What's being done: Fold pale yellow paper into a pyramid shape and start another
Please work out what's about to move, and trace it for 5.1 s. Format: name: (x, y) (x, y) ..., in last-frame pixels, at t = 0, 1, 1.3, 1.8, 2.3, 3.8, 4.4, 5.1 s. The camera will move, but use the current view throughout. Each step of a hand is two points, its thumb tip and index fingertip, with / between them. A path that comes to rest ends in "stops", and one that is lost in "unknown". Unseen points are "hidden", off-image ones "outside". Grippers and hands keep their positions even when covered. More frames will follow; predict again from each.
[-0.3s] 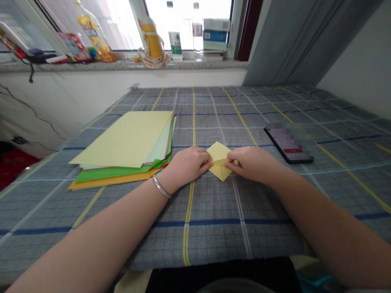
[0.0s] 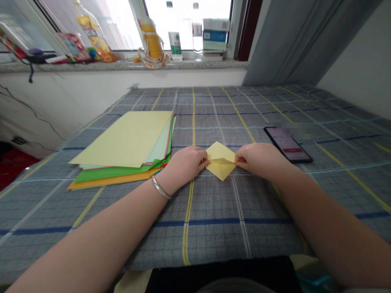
left hand: (208, 161)/(203, 165) (209, 157)/(206, 159) (219, 164)/(215, 163) (218, 165)/(215, 164) (215, 163)/(214, 166) (193, 164)/(189, 167) (208, 156)/(202, 155) (206, 154)/(208, 149)
right hand: (238, 161)/(239, 165) (238, 155)/(239, 157) (238, 159)/(239, 163) (240, 161)/(242, 165) (224, 166)/(225, 164) (220, 155)/(224, 157) (222, 154)/(223, 154) (224, 153)/(218, 148)

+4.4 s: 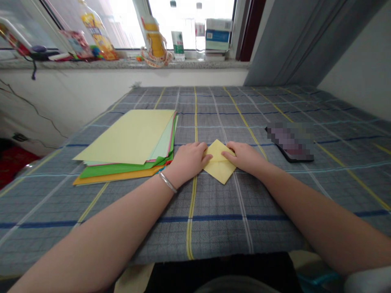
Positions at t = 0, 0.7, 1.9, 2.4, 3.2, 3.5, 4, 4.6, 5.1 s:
left hand: (211, 154)/(204, 153) (208, 152)/(210, 147) (219, 156)/(220, 144) unknown
right hand: (224, 152)/(225, 153) (226, 151)/(220, 146) (231, 156)/(237, 159) (228, 158)/(242, 162) (238, 161)/(247, 160) (239, 152)/(242, 154) (219, 160)/(223, 160) (217, 161)/(225, 160) (220, 157)/(222, 156)

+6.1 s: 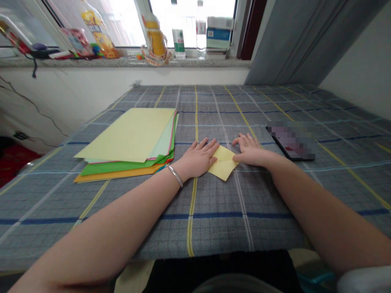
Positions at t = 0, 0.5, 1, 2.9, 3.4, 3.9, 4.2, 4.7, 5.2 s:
folded pale yellow paper: (222, 163) (223, 162) (222, 163) (222, 155) (222, 158) (225, 138) (227, 136) (223, 136) (226, 142)
right hand: (235, 158)/(233, 147) (246, 154)/(238, 148) (227, 157)/(221, 141) (238, 144)/(228, 146) (229, 144)/(228, 150) (238, 136)/(239, 139) (239, 137)/(239, 137) (229, 148)/(224, 141) (219, 154)/(219, 153)

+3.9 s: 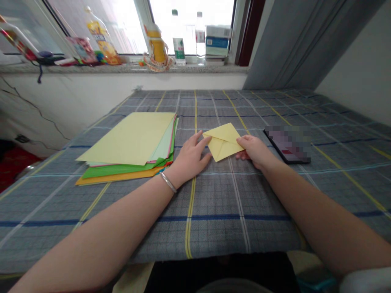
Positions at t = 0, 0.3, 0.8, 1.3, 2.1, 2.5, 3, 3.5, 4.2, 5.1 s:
folded pale yellow paper: (224, 142) (225, 140) (221, 139) (224, 146) (218, 141) (219, 138) (221, 138) (220, 157) (221, 164) (220, 161)
left hand: (210, 155)/(210, 138) (216, 157)/(221, 143) (209, 156)/(219, 152) (218, 159)/(221, 156) (219, 161)/(222, 144) (210, 149)/(218, 140) (207, 138)/(210, 139) (204, 150)/(205, 149) (205, 157)/(211, 154) (208, 168)/(214, 167)
right hand: (236, 140)/(237, 142) (236, 140)/(237, 140) (227, 151)/(222, 144) (217, 157)/(217, 156) (231, 142)/(225, 149) (227, 144)/(226, 132) (236, 133)/(233, 134) (231, 149)/(231, 152) (231, 156)/(228, 152) (229, 162)/(222, 161)

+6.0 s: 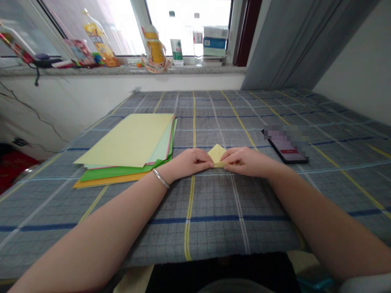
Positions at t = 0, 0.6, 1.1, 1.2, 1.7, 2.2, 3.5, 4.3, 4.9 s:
left hand: (214, 166)/(213, 171) (210, 155)/(207, 161) (213, 155)/(207, 158) (213, 154)/(208, 157) (212, 153)/(208, 158) (211, 153)/(207, 157) (210, 154)/(211, 154) (213, 156)/(212, 153) (212, 156)/(215, 151)
right hand: (226, 167)/(225, 173) (224, 152)/(229, 155) (224, 147)/(227, 151) (224, 147)/(227, 150) (221, 163)/(223, 161) (219, 157)/(224, 161) (223, 152)/(224, 153) stops

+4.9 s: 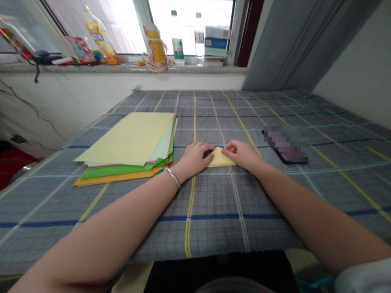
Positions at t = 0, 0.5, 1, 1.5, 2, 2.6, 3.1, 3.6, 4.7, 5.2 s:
left hand: (212, 155)/(215, 150) (211, 155)/(210, 155) (213, 155)/(212, 152) (222, 160)/(224, 150) (221, 160)/(225, 151) (220, 164)/(221, 148) (207, 166)/(203, 162) (206, 162)/(201, 167) (205, 161)/(197, 164) (203, 162)/(198, 164)
right hand: (222, 151)/(226, 153) (223, 152)/(226, 155) (224, 151)/(226, 154) (230, 153)/(237, 158) (235, 162)/(244, 166) (218, 157)/(227, 159) (222, 158)/(230, 163) (221, 161)/(232, 168) (223, 158)/(230, 162) (224, 158)/(231, 162)

